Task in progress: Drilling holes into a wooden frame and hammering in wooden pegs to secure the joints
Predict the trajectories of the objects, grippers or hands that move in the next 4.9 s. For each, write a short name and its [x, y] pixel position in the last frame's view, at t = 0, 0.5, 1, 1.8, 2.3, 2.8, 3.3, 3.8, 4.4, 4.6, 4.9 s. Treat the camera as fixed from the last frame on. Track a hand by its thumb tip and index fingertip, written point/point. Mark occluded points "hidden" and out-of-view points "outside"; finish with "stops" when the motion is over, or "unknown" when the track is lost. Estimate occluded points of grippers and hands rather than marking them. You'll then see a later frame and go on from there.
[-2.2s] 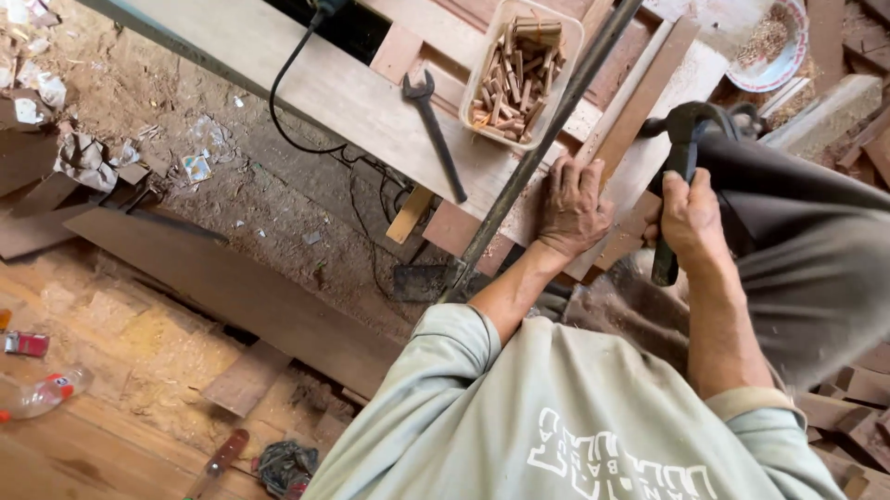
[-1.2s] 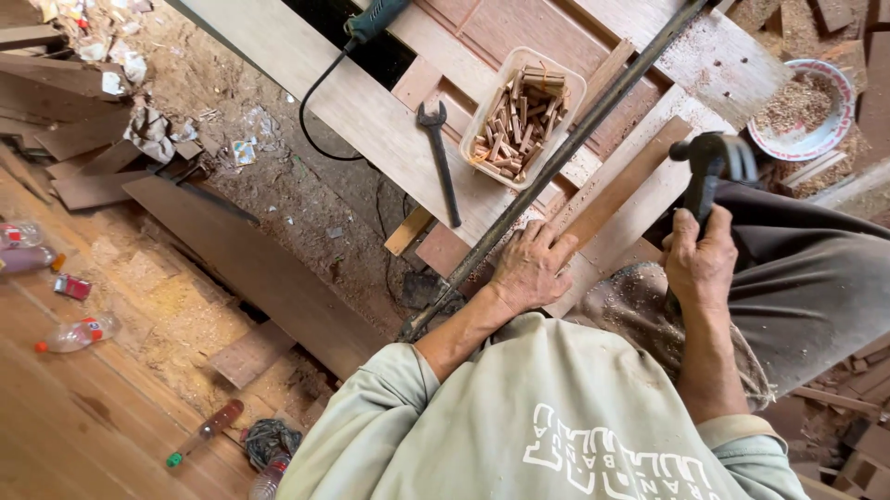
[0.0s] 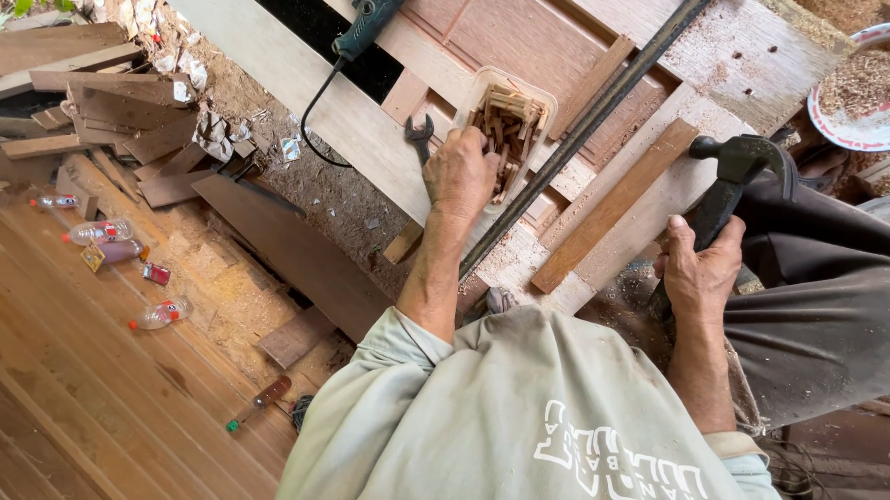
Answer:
black claw hammer: [715, 208] [705, 213] [707, 217] [704, 207] [707, 211] [696, 224] [698, 227] [701, 225] [707, 226] [708, 232] [690, 240]
small wooden peg: hidden hidden [492, 161] [559, 197] [577, 190] [626, 238] [629, 248] [619, 228] [613, 203] [622, 204] [616, 197]
left hand: [496, 156]/[485, 145] [486, 143]/[481, 137] [493, 166]/[496, 160] [549, 192]/[563, 184] [566, 184]/[580, 181] [624, 223]/[618, 228] [626, 231]/[629, 243] [613, 215]/[621, 220] [622, 207]/[615, 200] [630, 213]/[623, 204] [624, 201]/[619, 188]
right hand: [680, 217]/[700, 225] [669, 223]/[695, 230] [677, 227]/[694, 233] [673, 221]/[694, 225] [668, 222]/[684, 227] [633, 245]/[669, 228] [641, 248]/[669, 230] [659, 232]/[676, 228] [661, 234]/[681, 231] [669, 240]/[681, 238] [663, 259]/[686, 247]

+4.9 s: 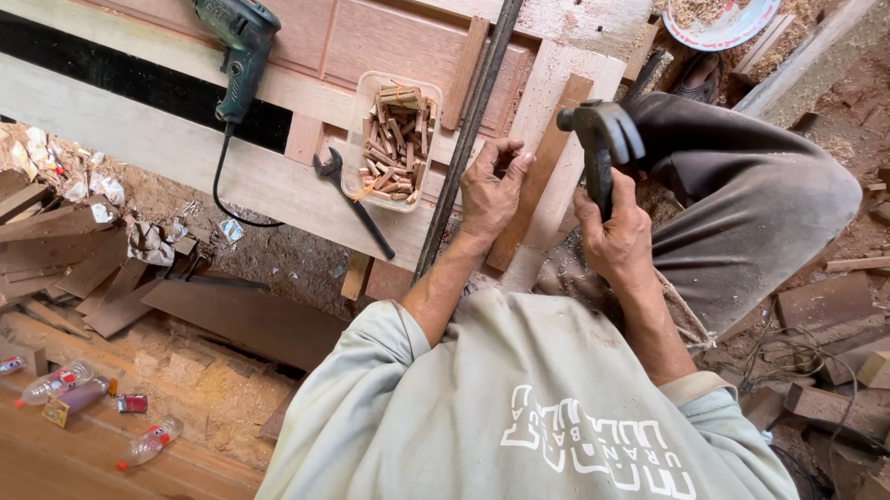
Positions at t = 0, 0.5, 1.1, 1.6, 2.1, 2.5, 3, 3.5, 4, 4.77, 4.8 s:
black claw hammer: [598, 167] [597, 175] [588, 192] [580, 189] [596, 188] [590, 186] [592, 189] [603, 184] [610, 187] outside outside
small wooden peg: [520, 153] [531, 165] [533, 161] [530, 161] [535, 164] [533, 164] [534, 167] [535, 168] [528, 139] outside outside
left hand: [528, 153]/[520, 144] [531, 165]/[530, 164] [533, 163]/[531, 163] [533, 161]/[532, 161] [535, 170]/[535, 168] [535, 169]/[534, 166] [533, 174]/[532, 168] [537, 176]/[531, 166] [532, 130]/[530, 123] outside outside
right hand: [582, 193]/[598, 175] [586, 206]/[602, 179] [588, 229]/[602, 187] [583, 218]/[592, 180] [597, 223]/[607, 184] [592, 218]/[601, 182] [595, 230]/[608, 188] [599, 212]/[619, 175] [604, 216]/[616, 198] [758, 36]/[765, 26] [756, 39]/[764, 25]

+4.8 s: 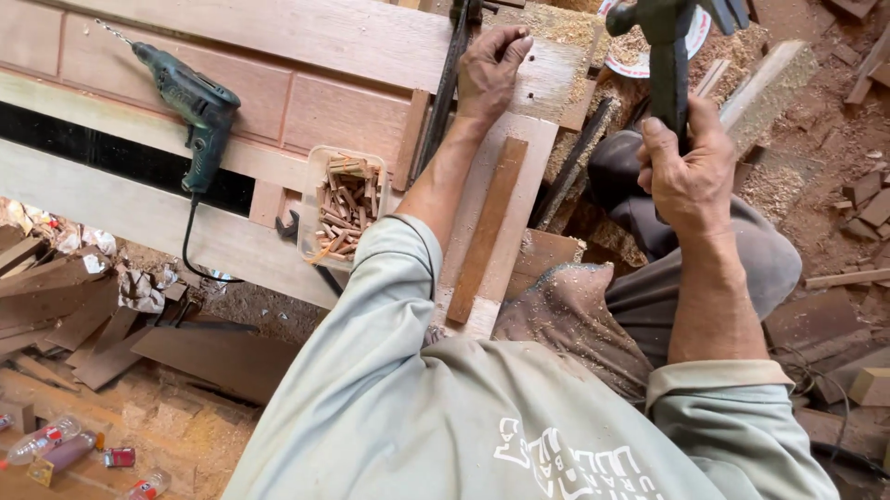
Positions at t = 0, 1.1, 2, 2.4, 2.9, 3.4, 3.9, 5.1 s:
black claw hammer: [667, 76] [645, 71] [587, 64] [588, 67] [571, 64] [565, 74] [560, 71] [566, 77]
small wooden peg: [526, 40] [536, 44] [538, 51] [537, 64] stops
left hand: [528, 41]/[528, 32] [539, 47]/[534, 42] [543, 55]/[539, 46] [506, 58]/[510, 16] [491, 56]/[491, 11] stops
right hand: [652, 116]/[661, 102] [635, 117]/[640, 89] [591, 116]/[599, 64] [598, 119]/[609, 69] [588, 118]/[594, 68] [577, 118]/[582, 73] [575, 116]/[581, 67] [573, 128]/[575, 93]

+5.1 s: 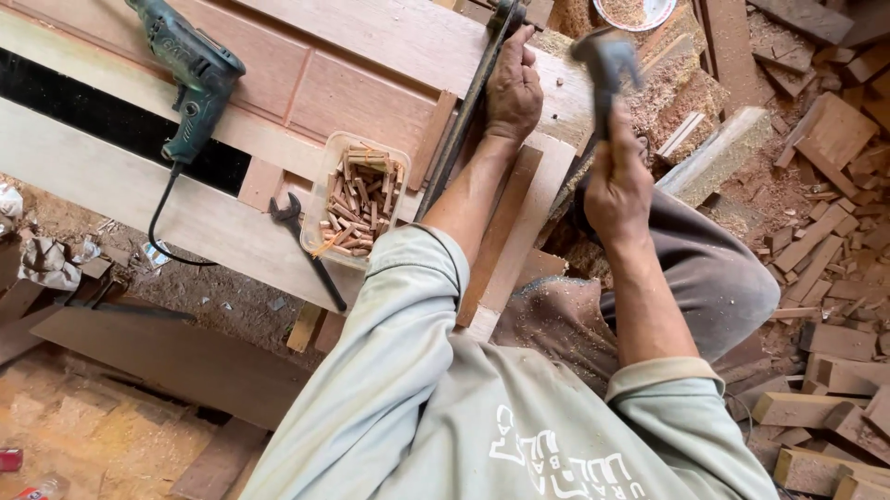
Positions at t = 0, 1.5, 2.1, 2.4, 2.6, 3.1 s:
black claw hammer: [606, 97] [629, 123] [610, 105] stops
left hand: [521, 64]/[531, 24] [554, 70]/[551, 45] [541, 115]/[545, 99] [414, 223]/[416, 214] [316, 231]/[315, 232] [366, 195]/[351, 190]
right hand: [604, 146]/[613, 114] [625, 167]/[633, 134] [602, 145]/[620, 126] [602, 138]/[625, 130] stops

